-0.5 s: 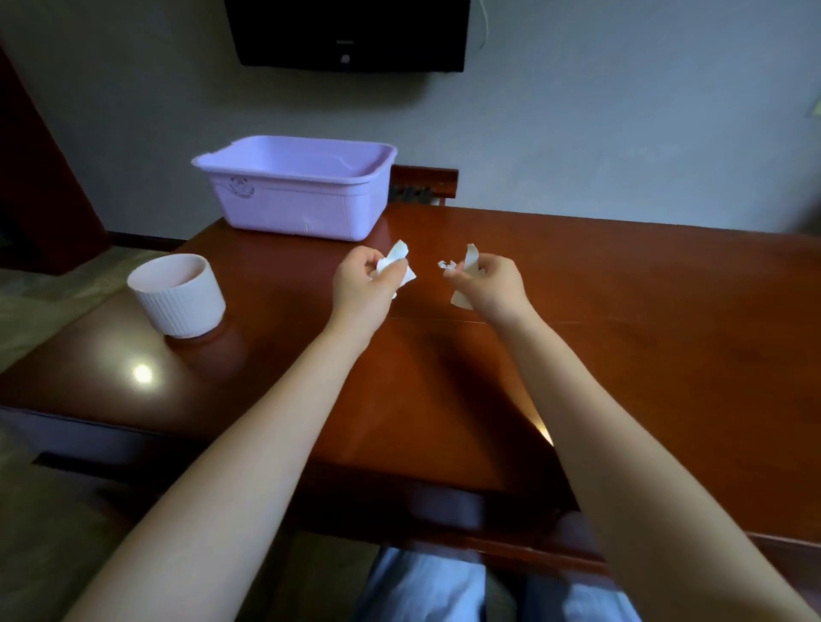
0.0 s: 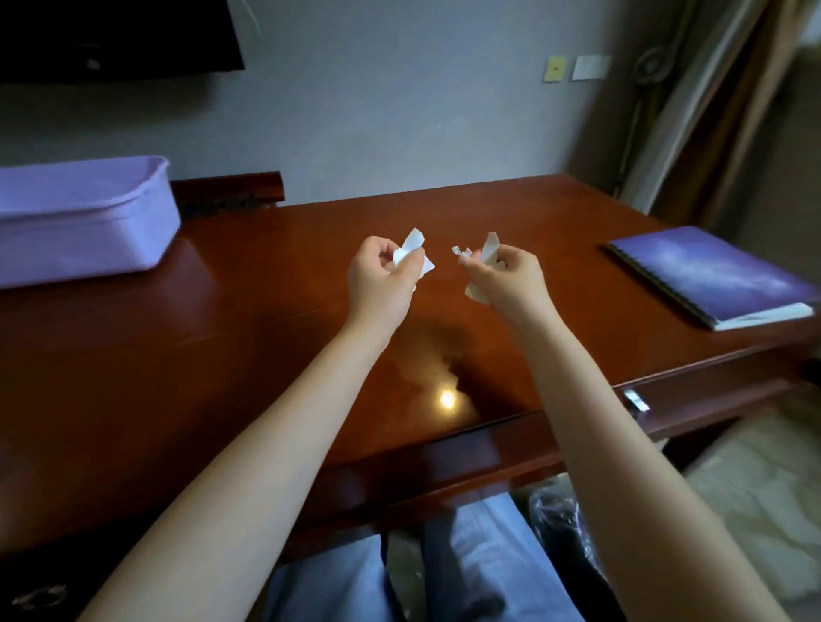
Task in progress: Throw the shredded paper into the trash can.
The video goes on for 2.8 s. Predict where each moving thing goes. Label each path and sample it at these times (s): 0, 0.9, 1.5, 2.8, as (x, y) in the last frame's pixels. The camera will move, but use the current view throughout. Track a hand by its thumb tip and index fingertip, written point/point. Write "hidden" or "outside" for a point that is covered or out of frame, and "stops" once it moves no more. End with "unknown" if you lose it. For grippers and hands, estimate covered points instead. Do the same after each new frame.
white paper scraps: (412, 253) (804, 455) (690, 486) hidden
white paper scraps: (482, 265) (799, 444) (668, 541) hidden
left hand: (416, 246)/(402, 254) (811, 451)/(796, 444) (692, 486)/(680, 479) (679, 499)/(662, 509)
right hand: (460, 246)/(467, 248) (780, 459)/(810, 469) (676, 527)/(683, 545) (676, 540)/(660, 540)

